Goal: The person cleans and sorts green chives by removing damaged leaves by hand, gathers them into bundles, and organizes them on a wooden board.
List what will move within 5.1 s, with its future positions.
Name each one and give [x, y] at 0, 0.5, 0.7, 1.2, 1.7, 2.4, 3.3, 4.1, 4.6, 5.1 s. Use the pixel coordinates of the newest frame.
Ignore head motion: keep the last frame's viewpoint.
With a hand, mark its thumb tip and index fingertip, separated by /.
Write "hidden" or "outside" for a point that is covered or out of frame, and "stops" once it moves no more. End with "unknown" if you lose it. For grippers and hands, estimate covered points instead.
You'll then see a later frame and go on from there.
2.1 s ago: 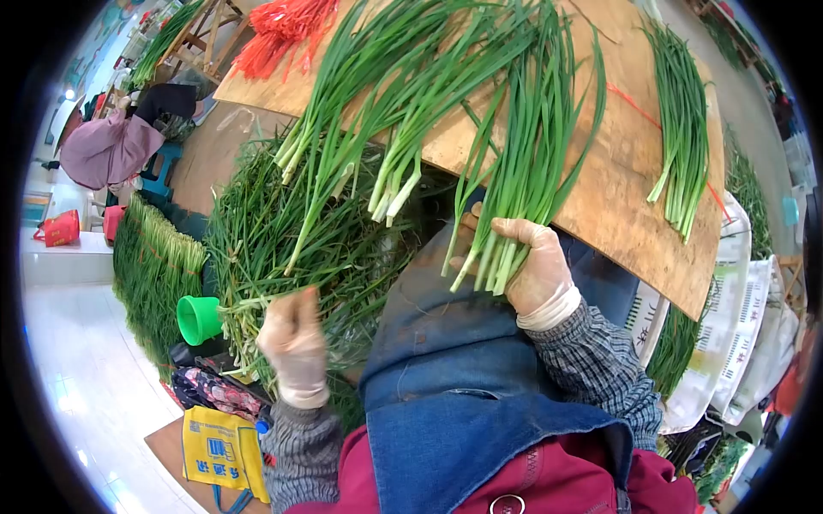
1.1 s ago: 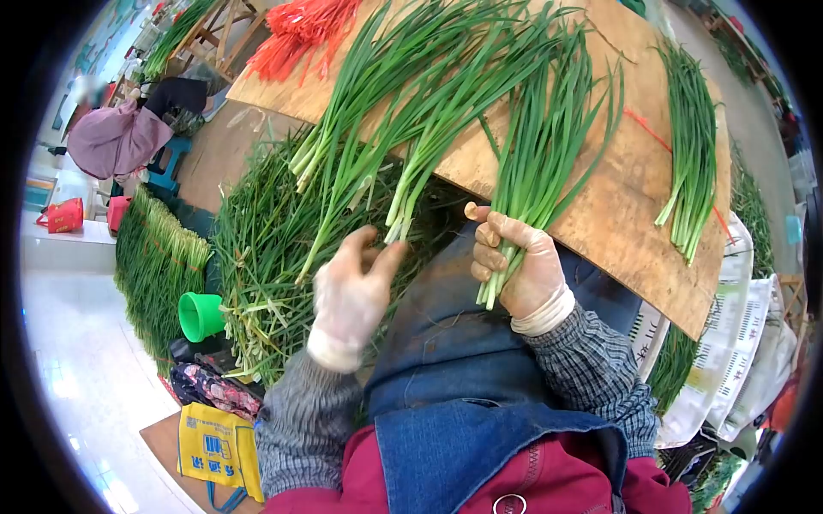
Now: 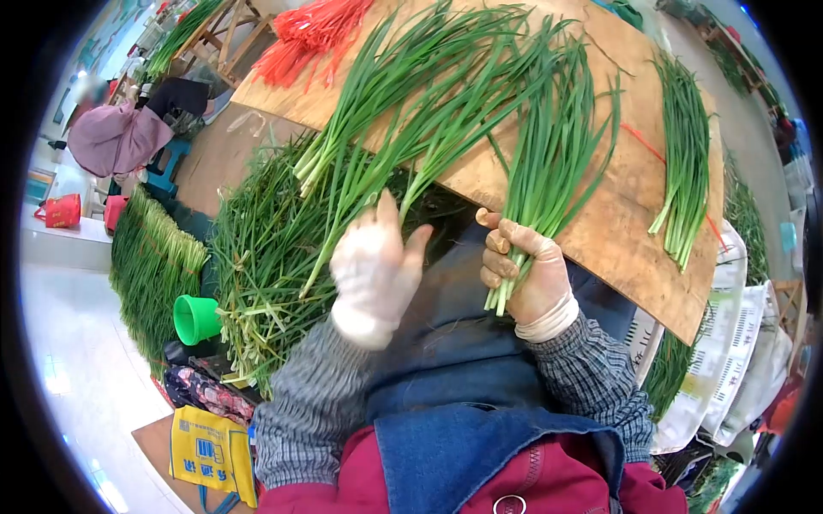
bunch of cleaned green chives: [549, 167] [540, 165] [539, 163] [526, 168] [535, 160] [550, 171] [546, 172] [545, 178] [544, 180] [555, 177]
small bunch of green chives: [437, 128] [455, 199] [439, 201] [479, 180] [479, 180] [479, 180] [507, 193] hidden hidden hidden
left hand: [416, 225]/[389, 203] [475, 269]/[481, 235] [437, 305]/[450, 277] [331, 303]/[322, 286] [363, 224]/[363, 221] [416, 232]/[415, 238] [488, 286]/[477, 268] [486, 254]/[480, 258] [491, 227]/[488, 235] [456, 234]/[462, 241]
right hand: [510, 222]/[486, 216] [489, 232]/[485, 235] [487, 238]/[483, 237] [496, 238]/[476, 230] [505, 238]/[483, 228] [521, 238]/[493, 226] [510, 237]/[499, 237] [506, 244]/[503, 246] [505, 245]/[497, 245] [510, 241]/[508, 237]

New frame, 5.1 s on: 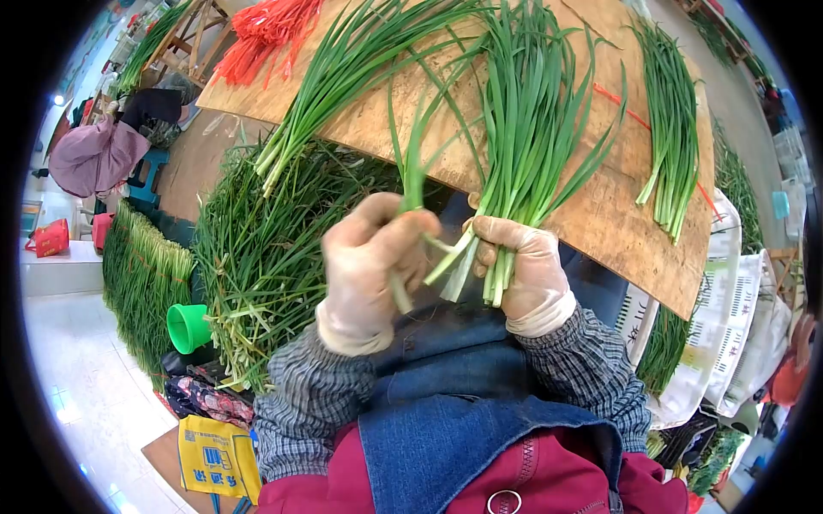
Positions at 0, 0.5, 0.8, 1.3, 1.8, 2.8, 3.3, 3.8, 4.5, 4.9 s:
bunch of cleaned green chives: [525, 148] [519, 146] [515, 142] [518, 150] [519, 148] [488, 98] [442, 98] [439, 116] [439, 120] [441, 112]
small bunch of green chives: [329, 87] [329, 87] [329, 87] [329, 87] [329, 87] [335, 73] [374, 121] stops
left hand: [413, 218]/[422, 225] [259, 317]/[257, 315] [448, 260]/[462, 282] [460, 254]/[456, 261] [310, 286]/[314, 294] [276, 187]/[258, 161] [389, 239]/[392, 190] [401, 180]/[390, 185] [345, 277]/[357, 269] [293, 235]/[298, 239]
right hand: [479, 221]/[477, 217] [476, 218]/[464, 203] [476, 218]/[463, 204] [479, 227]/[474, 219] [476, 236]/[470, 217] [479, 178]/[449, 167] [408, 183]/[407, 173] [412, 196]/[410, 180] [407, 197]/[396, 191] [420, 193]/[406, 190]

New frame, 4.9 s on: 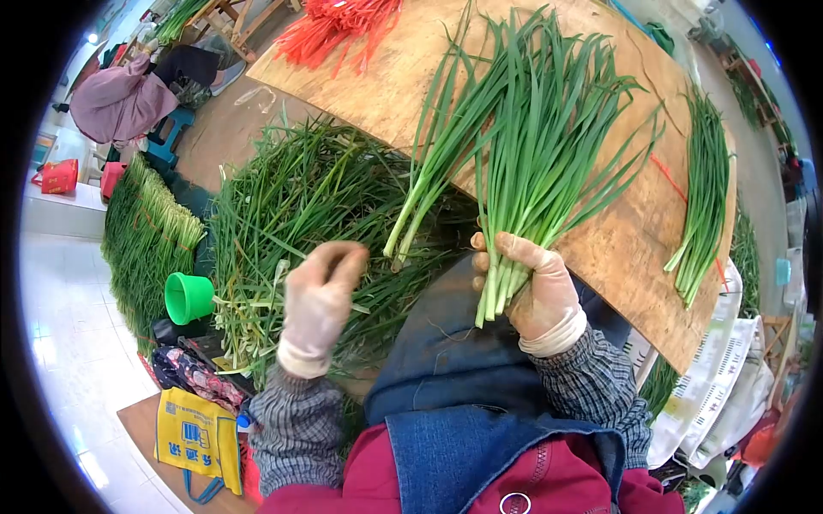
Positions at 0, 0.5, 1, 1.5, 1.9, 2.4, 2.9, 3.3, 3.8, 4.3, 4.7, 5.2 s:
bunch of cleaned green chives: [538, 167] [548, 169] [550, 172] [545, 176] [551, 172] [554, 170] [561, 186] [512, 195] [501, 223] [744, 97] [687, 112] [737, 202]
small bunch of green chives: [447, 144] [485, 173] hidden hidden hidden hidden hidden hidden hidden hidden hidden hidden
left hand: [359, 252]/[359, 254] [443, 267]/[445, 240] [427, 314]/[445, 291] [487, 273]/[481, 265] [358, 270]/[346, 263] [455, 226]/[450, 214] [528, 244]/[512, 219] [543, 275]/[536, 235] [509, 302]/[507, 263] [746, 213]/[729, 79] [674, 206]/[673, 122] [770, 208]/[749, 188]
right hand: [504, 240]/[486, 232] [501, 242]/[494, 233] [519, 247]/[497, 237] [513, 246]/[498, 235] [532, 246]/[509, 231] [540, 253]/[510, 234] [566, 277]/[527, 251] [441, 364]/[424, 333] [545, 265]/[519, 248] unknown

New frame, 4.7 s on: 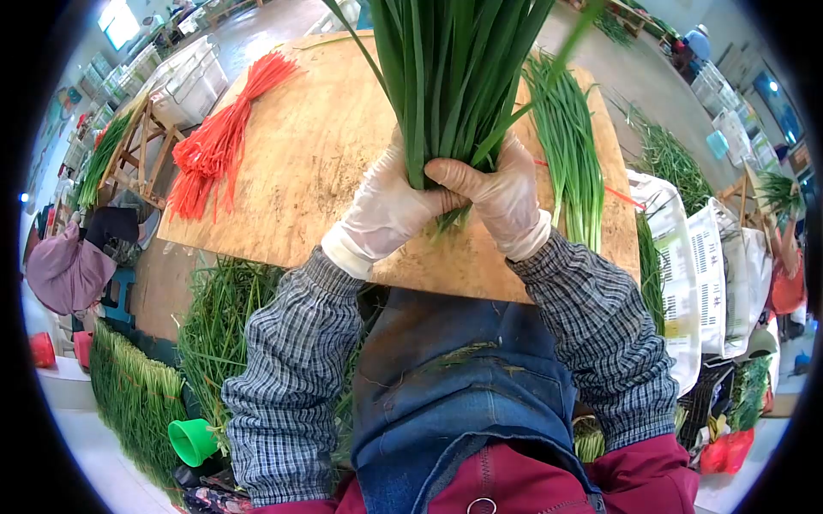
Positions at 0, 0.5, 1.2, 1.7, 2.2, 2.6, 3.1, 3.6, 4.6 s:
bunch of cleaned green chives: [457, 103] [579, 134] [564, 151] [561, 142] stops
left hand: [470, 197]/[440, 125] [607, 113]/[581, 112] [551, 134]/[529, 134] [534, 154]/[536, 144] [538, 166]/[532, 153] [514, 223]/[497, 218] [465, 241]/[446, 234] unknown
right hand: [426, 165]/[450, 115] [577, 74]/[569, 85] [585, 136]/[603, 138] [647, 146]/[642, 147] [688, 334]/[683, 333] [607, 237]/[617, 236] [579, 205]/[597, 205] unknown

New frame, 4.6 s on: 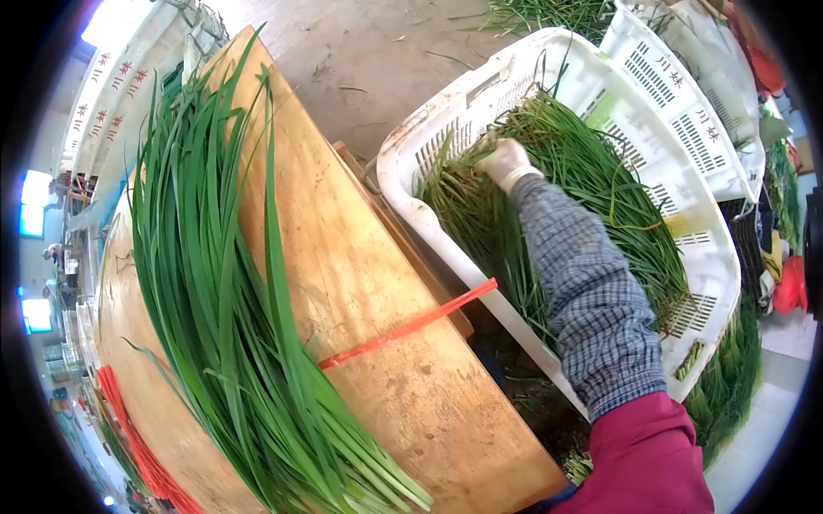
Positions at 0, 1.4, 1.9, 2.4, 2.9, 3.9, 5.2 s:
bunch of untrimmed green chives: [495, 218] [488, 213] hidden hidden hidden [580, 240] [206, 496]
left hand: outside/[281, 505] outside/[283, 501] outside/[286, 507] outside/[282, 505] outside/[279, 510] outside/[273, 508] outside
right hand: [485, 170]/[484, 161] [461, 174]/[466, 164] [440, 180]/[443, 184] [440, 182]/[449, 185] [436, 183]/[450, 182] [599, 230]/[634, 157] unknown

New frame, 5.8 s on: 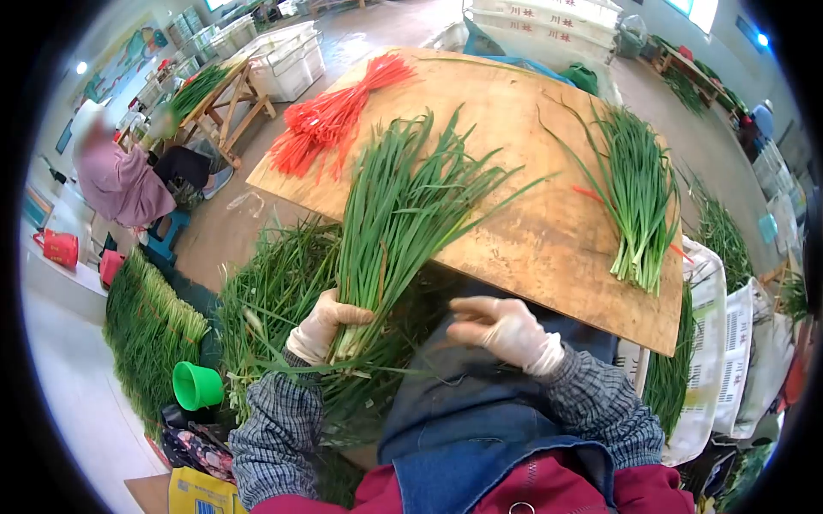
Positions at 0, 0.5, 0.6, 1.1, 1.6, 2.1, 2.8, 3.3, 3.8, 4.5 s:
bunch of untrimmed green chives: [392, 225] [386, 176] [390, 131] outside [484, 24] [499, 69] [510, 75] [514, 77] [523, 81] [549, 96]
left hand: [370, 318]/[379, 294] [373, 350]/[376, 306] [377, 308]/[382, 259] [466, 46]/[467, 23] [485, 37]/[493, 25] [364, 89]/[380, 84] [461, 201]/[469, 186] [472, 180]/[474, 172] [319, 318]/[316, 304] [362, 241]/[374, 236]
right hand: [448, 330]/[453, 305] [376, 217]/[375, 197] [379, 176]/[380, 152] [457, 11]/outside outside outside outside outside outside unknown

